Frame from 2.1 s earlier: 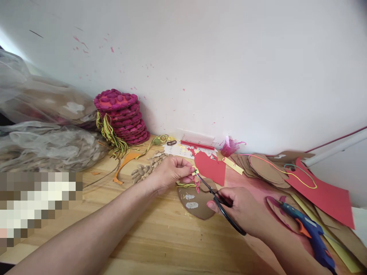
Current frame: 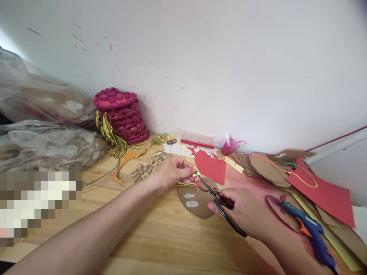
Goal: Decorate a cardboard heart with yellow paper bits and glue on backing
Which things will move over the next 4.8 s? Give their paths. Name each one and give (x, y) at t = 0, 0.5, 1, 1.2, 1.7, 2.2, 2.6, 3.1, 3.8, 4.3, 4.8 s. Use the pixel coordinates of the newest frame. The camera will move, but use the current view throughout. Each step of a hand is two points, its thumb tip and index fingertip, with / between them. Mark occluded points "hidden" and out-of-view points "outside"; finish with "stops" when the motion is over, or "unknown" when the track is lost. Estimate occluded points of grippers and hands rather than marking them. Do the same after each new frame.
black-handled scissors: (217, 201) (215, 201) (212, 203) (212, 201) (225, 184) (214, 177) stops
small yellow paper piece with green star: (196, 173) (195, 174) (194, 176) (193, 174) (197, 172) (199, 182) stops
left hand: (201, 170)/(194, 173) (200, 173)/(194, 174) (197, 175)/(193, 177) (198, 174)/(193, 176) (201, 171)/(196, 175) (204, 180)/(198, 184) (204, 173)/(201, 183) (206, 180)/(200, 183) stops
right hand: (211, 206)/(228, 211) (210, 205)/(224, 213) (205, 206)/(218, 215) (204, 206)/(218, 213) (212, 185)/(215, 198) (199, 183)/(203, 186) stops

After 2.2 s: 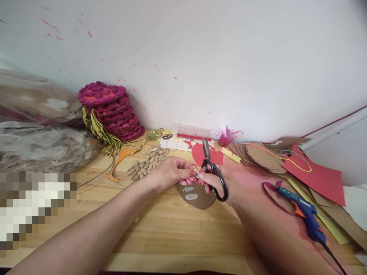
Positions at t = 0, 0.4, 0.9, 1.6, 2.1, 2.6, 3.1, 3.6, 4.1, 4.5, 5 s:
black-handled scissors: (211, 169) (213, 170) (213, 169) (213, 170) (212, 170) (212, 169) (212, 170) (213, 169) (206, 179) (202, 181) (203, 182)
small yellow paper piece with green star: (196, 174) (198, 174) (198, 173) (198, 173) (198, 173) (198, 173) (198, 171) (197, 171) (186, 147) stops
left hand: (201, 172)/(196, 177) (200, 166)/(199, 176) (203, 172)/(198, 175) (202, 173)/(198, 177) (201, 172)/(198, 177) (201, 172)/(198, 177) (201, 172)/(199, 176) (203, 171)/(198, 175) (187, 148)/(185, 152) stops
right hand: (197, 175)/(200, 178) (199, 175)/(202, 178) (199, 173)/(201, 177) (199, 175)/(201, 178) (198, 174)/(201, 178) (198, 175)/(201, 177) (199, 173)/(202, 177) (199, 172)/(202, 176) (194, 181)/(201, 189) (191, 186)/(202, 191) (192, 183)/(201, 192)

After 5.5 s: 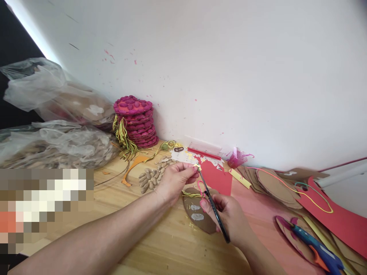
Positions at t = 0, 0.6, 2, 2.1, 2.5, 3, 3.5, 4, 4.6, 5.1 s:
black-handled scissors: (212, 202) (211, 202) (210, 203) (210, 203) (210, 202) (210, 203) (209, 201) (225, 205) (251, 233) (253, 234)
small yellow paper piece with green star: (198, 167) (197, 167) (196, 168) (196, 168) (197, 168) (196, 168) (196, 167) (197, 169) (209, 198) (209, 200)
left hand: (201, 167)/(197, 171) (201, 167)/(195, 172) (199, 167)/(195, 171) (198, 166)/(194, 170) (200, 167)/(195, 171) (200, 167)/(195, 172) (199, 168)/(195, 171) (200, 169)/(197, 170) (214, 199)/(207, 197) (213, 201)/(207, 197)
right hand: (201, 203)/(207, 214) (202, 202)/(209, 214) (201, 201)/(209, 211) (201, 201)/(210, 212) (200, 200)/(212, 213) (200, 200)/(207, 211) (199, 200)/(202, 208) (212, 207)/(224, 217) (236, 241)/(257, 241) (240, 247)/(261, 243)

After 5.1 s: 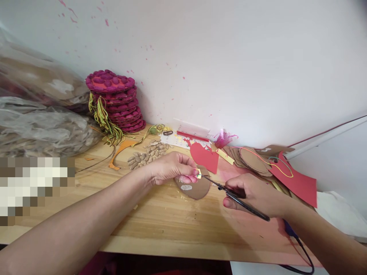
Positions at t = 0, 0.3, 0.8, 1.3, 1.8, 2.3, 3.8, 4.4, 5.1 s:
black-handled scissors: (235, 196) (234, 196) (233, 197) (230, 197) (228, 197) (227, 196) (217, 193) (219, 175) (206, 168)
small yellow paper piece with green star: (198, 173) (198, 174) (197, 180) (195, 184) (194, 184) (194, 183) (189, 180) (194, 171) (193, 174)
left hand: (202, 174)/(196, 172) (203, 174)/(197, 173) (202, 181)/(197, 181) (200, 186)/(196, 185) (199, 184)/(194, 184) (199, 184)/(195, 184) (187, 181)/(188, 182) (200, 172)/(196, 174) (198, 175)/(195, 177)
right hand: (224, 207)/(240, 202) (225, 207)/(242, 201) (225, 207)/(248, 199) (224, 204)/(246, 200) (221, 207)/(246, 203) (219, 206)/(245, 202) (211, 199)/(219, 203) (207, 180)/(215, 187) (195, 177)/(197, 178)

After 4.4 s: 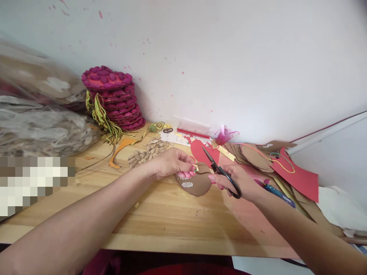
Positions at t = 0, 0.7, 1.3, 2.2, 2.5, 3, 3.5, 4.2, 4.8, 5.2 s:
black-handled scissors: (221, 172) (207, 165) (213, 162) (213, 161) (210, 173) (206, 175) stops
small yellow paper piece with green star: (196, 168) (195, 171) (200, 164) (198, 158) (192, 146) (190, 143) stops
left hand: (201, 169)/(198, 171) (199, 173)/(196, 175) (202, 160)/(200, 167) (202, 157)/(197, 160) (196, 146)/(191, 150) (194, 144)/(189, 148) stops
right hand: (208, 177)/(216, 184) (196, 175)/(198, 175) (200, 166)/(203, 170) (201, 164)/(202, 172) (199, 174)/(203, 182) (196, 178)/(201, 185) stops

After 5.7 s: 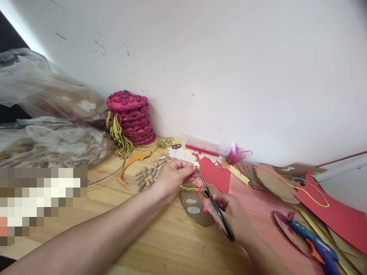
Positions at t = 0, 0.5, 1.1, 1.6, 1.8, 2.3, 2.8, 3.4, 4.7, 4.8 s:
black-handled scissors: (213, 200) (212, 202) (213, 199) (220, 189) (219, 190) (223, 187) (221, 188) (244, 227) (238, 229) (238, 229)
small yellow paper piece with green star: (196, 164) (196, 164) (195, 165) (206, 197) (206, 198) (208, 191) (207, 191) (205, 195) stops
left hand: (201, 166)/(195, 170) (200, 167)/(195, 170) (195, 164)/(192, 167) (213, 198)/(204, 198) (214, 201)/(205, 200) (211, 186)/(207, 193) (212, 190)/(205, 192) (212, 196)/(204, 197) stops
right hand: (202, 202)/(207, 213) (201, 202)/(215, 214) (205, 199)/(216, 208) (208, 200)/(208, 198) (206, 202)/(209, 201) (209, 192)/(211, 194) (206, 192)/(209, 193) (231, 233)/(241, 243) (231, 236)/(248, 242) (230, 235)/(249, 242)

